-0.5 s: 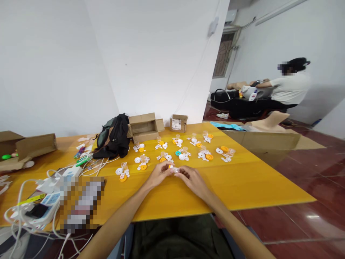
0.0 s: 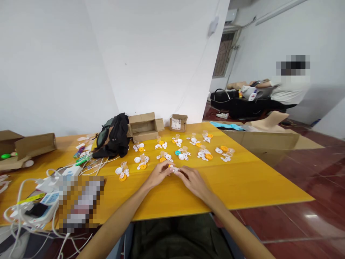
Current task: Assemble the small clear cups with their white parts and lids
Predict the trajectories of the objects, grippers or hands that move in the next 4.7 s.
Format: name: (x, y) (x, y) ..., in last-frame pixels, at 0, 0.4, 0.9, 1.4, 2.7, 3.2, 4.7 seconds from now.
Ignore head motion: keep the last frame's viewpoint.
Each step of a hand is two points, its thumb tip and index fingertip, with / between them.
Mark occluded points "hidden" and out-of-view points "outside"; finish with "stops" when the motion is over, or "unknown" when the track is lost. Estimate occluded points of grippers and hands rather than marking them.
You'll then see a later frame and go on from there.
right hand: (176, 171)/(175, 175) (176, 168)/(177, 177) (176, 168)/(178, 176) (176, 169)/(177, 176) (176, 170)/(177, 177) (176, 169)/(179, 176) (175, 174)/(171, 162)

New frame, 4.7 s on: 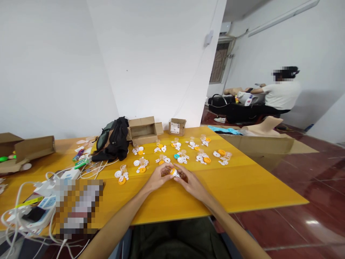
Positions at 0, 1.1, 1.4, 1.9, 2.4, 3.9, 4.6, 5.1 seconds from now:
clear cup with orange and white lid: (174, 173) (221, 171) stops
orange lid: (161, 163) (161, 163) (163, 164) (161, 165) (160, 170) (161, 169) stops
white round disc: (167, 160) (167, 160) (167, 160) (166, 163) (168, 171) (170, 171) stops
small clear cup: (162, 157) (162, 157) (162, 157) (162, 159) (162, 164) (162, 163) hidden hidden
left hand: (176, 176)/(175, 169) (165, 169)/(161, 156) (168, 169)/(161, 153) (167, 170)/(163, 155) (166, 170)/(165, 163) (163, 173)/(164, 159) (165, 170)/(168, 159) (162, 173)/(167, 159)
right hand: (174, 177)/(171, 166) (213, 170)/(216, 161) (183, 167)/(176, 160) (168, 165)/(161, 163) (169, 172)/(164, 170) (172, 167)/(169, 168) (175, 178)/(174, 179) (171, 161)/(170, 165)

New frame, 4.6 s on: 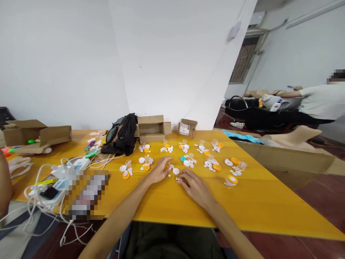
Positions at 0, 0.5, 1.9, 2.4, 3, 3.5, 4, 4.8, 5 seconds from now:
left hand: (170, 170)/(174, 160) (166, 173)/(173, 160) (166, 169)/(174, 160) (167, 168)/(173, 159) (168, 169)/(173, 160) (166, 168)/(173, 158) (166, 166)/(174, 159) (163, 166)/(168, 156) (162, 167)/(168, 156)
right hand: (179, 180)/(178, 181) (177, 162)/(176, 166) (179, 171)/(176, 172) (175, 171)/(173, 173) (179, 169)/(175, 170) (178, 166)/(172, 168) (182, 171)/(170, 166) (182, 171)/(166, 164) (181, 171)/(166, 165)

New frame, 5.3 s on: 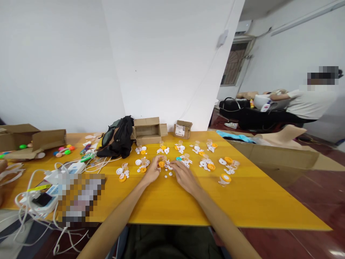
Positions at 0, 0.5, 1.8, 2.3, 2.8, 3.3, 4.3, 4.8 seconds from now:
left hand: (157, 172)/(164, 158) (158, 170)/(166, 165) (159, 172)/(168, 165) (158, 172)/(168, 168) (158, 170)/(164, 166) (159, 170)/(166, 167) (164, 174)/(172, 171) (167, 171)/(174, 174)
right hand: (176, 170)/(165, 167) (172, 171)/(168, 173) (174, 168)/(167, 167) (172, 171)/(168, 173) (175, 169)/(169, 169) (175, 168)/(172, 171) (175, 172)/(171, 171) (179, 174)/(174, 174)

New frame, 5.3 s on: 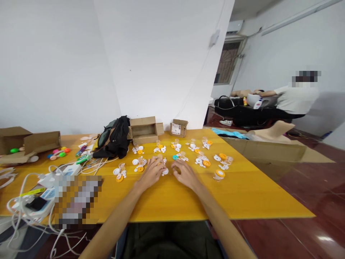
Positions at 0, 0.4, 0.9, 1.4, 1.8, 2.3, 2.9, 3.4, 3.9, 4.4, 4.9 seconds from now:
white round disc: (165, 171) (165, 181) (165, 181) (165, 181) (165, 181) (165, 181) (166, 180) (166, 181) (165, 180) stops
small white plastic part: hidden hidden hidden hidden (167, 170) (169, 174) (167, 177) (166, 178) (166, 177) (165, 177) hidden
left hand: (164, 169)/(167, 173) (166, 177)/(168, 181) (162, 175)/(165, 178) (162, 175)/(163, 177) (162, 176)/(161, 177) (163, 179)/(163, 181) (164, 179)/(164, 182) (167, 187)/(166, 179) (166, 185)/(165, 179) stops
right hand: (175, 170)/(171, 171) (174, 171)/(169, 172) (169, 170)/(162, 171) (167, 170)/(163, 173) (168, 169)/(166, 174) (168, 174)/(168, 177) (165, 177)/(166, 181) (165, 178)/(166, 181) (165, 177)/(166, 180) (165, 178)/(164, 181) (167, 174)/(165, 177)

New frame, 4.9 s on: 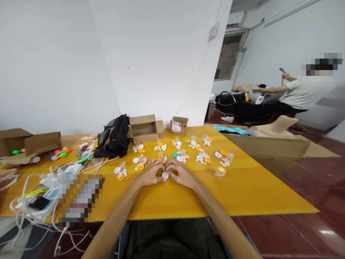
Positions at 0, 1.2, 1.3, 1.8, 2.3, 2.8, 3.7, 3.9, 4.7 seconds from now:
left hand: (165, 180)/(165, 175) (156, 168)/(160, 163) (158, 168)/(161, 163) (158, 167)/(161, 166) (166, 179)/(165, 175) stops

